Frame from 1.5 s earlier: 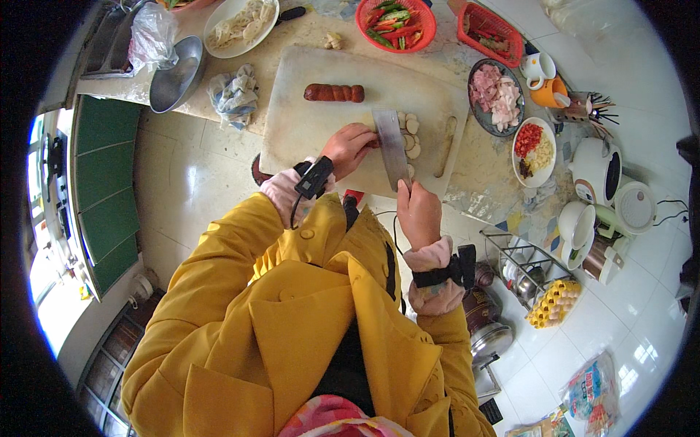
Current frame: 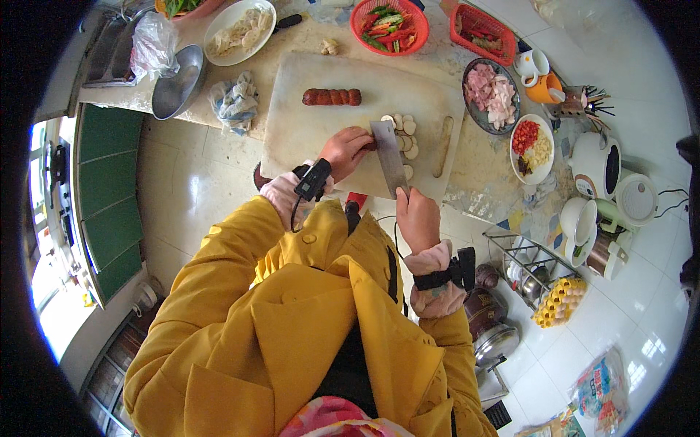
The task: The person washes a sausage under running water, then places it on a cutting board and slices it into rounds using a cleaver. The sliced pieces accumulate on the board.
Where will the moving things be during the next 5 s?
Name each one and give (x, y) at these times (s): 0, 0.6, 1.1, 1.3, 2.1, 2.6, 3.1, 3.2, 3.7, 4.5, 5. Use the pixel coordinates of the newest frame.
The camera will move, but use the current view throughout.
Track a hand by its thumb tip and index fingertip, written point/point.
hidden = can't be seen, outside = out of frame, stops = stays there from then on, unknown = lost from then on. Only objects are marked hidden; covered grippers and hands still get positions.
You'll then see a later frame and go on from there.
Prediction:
steel cleaver: (389, 156) (381, 125) (387, 152) (389, 158) (390, 127) (386, 156) (386, 154) (386, 157) (376, 135) (384, 153) (376, 142)
right hand: (399, 189)/(405, 203) (381, 157)/(387, 171) (398, 184)/(406, 198) (399, 190)/(406, 203) (388, 154)/(393, 169) (395, 188)/(403, 202) (395, 188)/(403, 201) (394, 189)/(402, 202) (378, 166)/(385, 180) (390, 187)/(397, 200) (379, 175)/(385, 188)

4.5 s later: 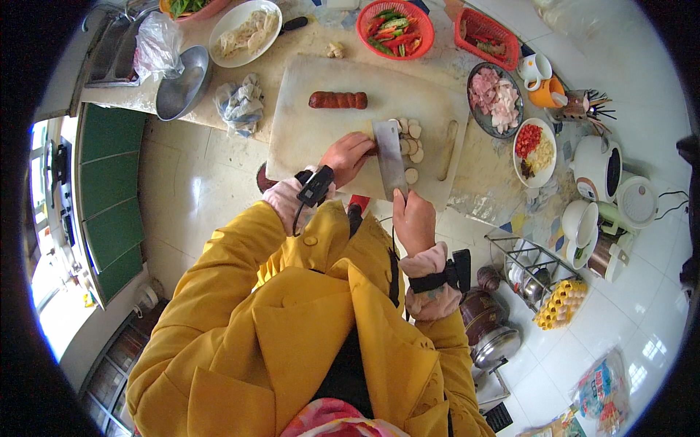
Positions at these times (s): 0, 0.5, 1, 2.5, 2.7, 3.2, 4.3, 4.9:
steel cleaver: (389, 156) (382, 146) (397, 142) (386, 158) (387, 161) (374, 140) (378, 149) (388, 139)
right hand: (396, 190)/(402, 204) (385, 178)/(391, 192) (397, 175)/(402, 190) (396, 189)/(403, 203) (395, 193)/(402, 206) (378, 172)/(384, 186) (382, 179)/(389, 192) (390, 172)/(398, 186)

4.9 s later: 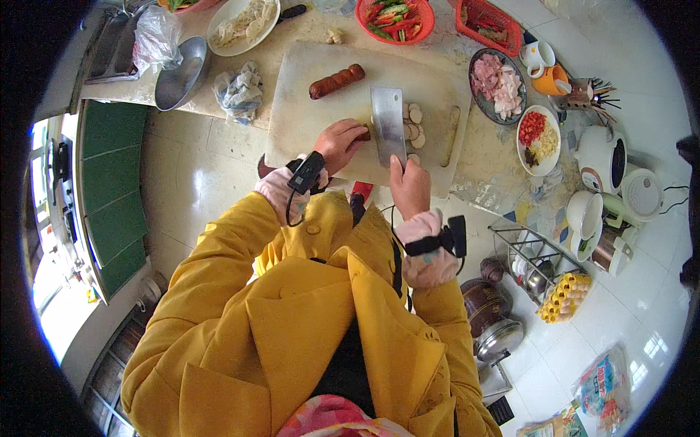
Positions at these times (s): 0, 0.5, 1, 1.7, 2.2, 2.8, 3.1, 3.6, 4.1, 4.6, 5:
steel cleaver: (388, 125) (385, 146) (371, 123) (384, 141) (377, 136) (388, 123) (382, 143) (383, 145) (377, 137) (378, 109) (379, 134)
right hand: (391, 158)/(399, 172) (394, 177)/(402, 190) (373, 154)/(382, 168) (392, 175)/(402, 190) (385, 166)/(393, 180) (391, 155)/(398, 171) (391, 173)/(401, 188) (391, 177)/(399, 191) (382, 169)/(389, 183) (376, 141)/(381, 158) (386, 168)/(394, 181)

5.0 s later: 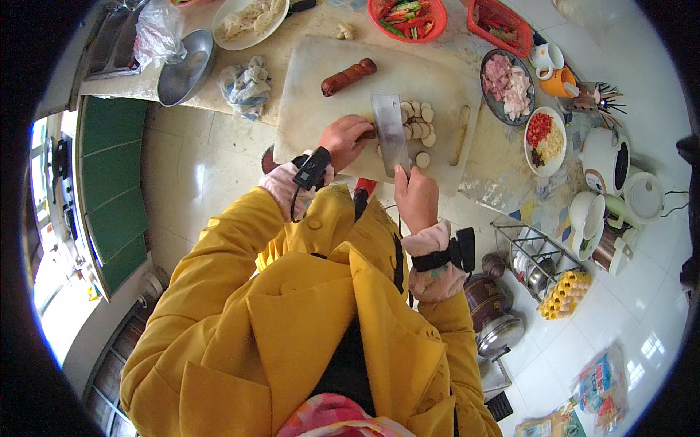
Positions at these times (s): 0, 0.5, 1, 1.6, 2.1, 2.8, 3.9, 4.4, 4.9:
steel cleaver: (390, 132) (386, 136) (395, 110) (388, 141) (380, 130) (385, 134) (392, 109) (383, 137) (377, 128)
right hand: (397, 166)/(405, 180) (390, 168)/(396, 181) (390, 142)/(393, 159) (393, 176)/(400, 187) (383, 163)/(390, 176) (391, 167)/(397, 181) (386, 142)/(391, 157) (390, 170)/(396, 181) (381, 162)/(388, 176)

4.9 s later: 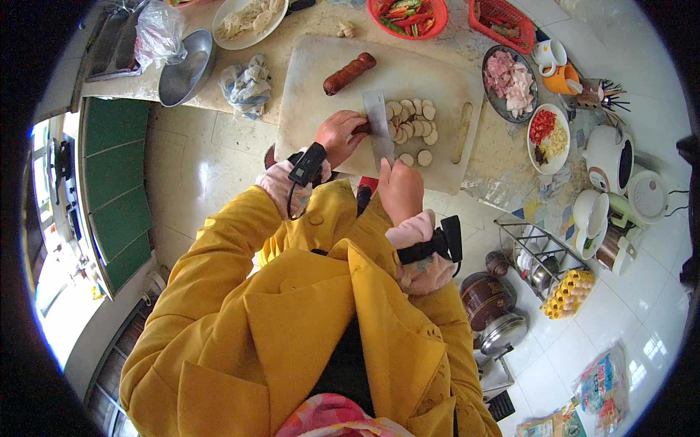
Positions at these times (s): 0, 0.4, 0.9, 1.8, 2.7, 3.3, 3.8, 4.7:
steel cleaver: (378, 126) (384, 106) (384, 134) (373, 119) (380, 135) (372, 119) (381, 131) (376, 134)
right hand: (382, 160)/(390, 174) (380, 138)/(385, 154) (390, 168)/(398, 181) (375, 149)/(384, 163) (388, 168)/(396, 182) (374, 151)/(381, 166) (386, 165)/(394, 179) (381, 168)/(388, 180)

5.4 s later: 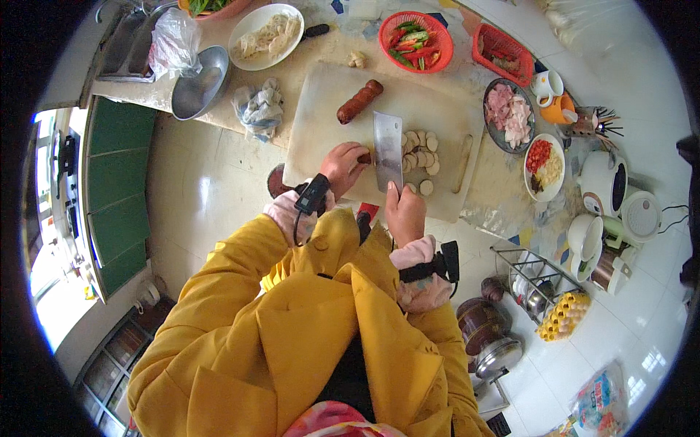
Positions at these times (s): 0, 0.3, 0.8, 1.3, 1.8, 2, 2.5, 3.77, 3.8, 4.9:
steel cleaver: (388, 150) (384, 165) (378, 158) (388, 137) (383, 165) (382, 164) (372, 152) stops
right hand: (389, 183)/(395, 198) (390, 197)/(396, 211) (383, 191)/(389, 203) (385, 169)/(389, 183) (389, 195)/(396, 209) (388, 196)/(395, 208) (374, 184)/(380, 198) (379, 190)/(387, 203) stops

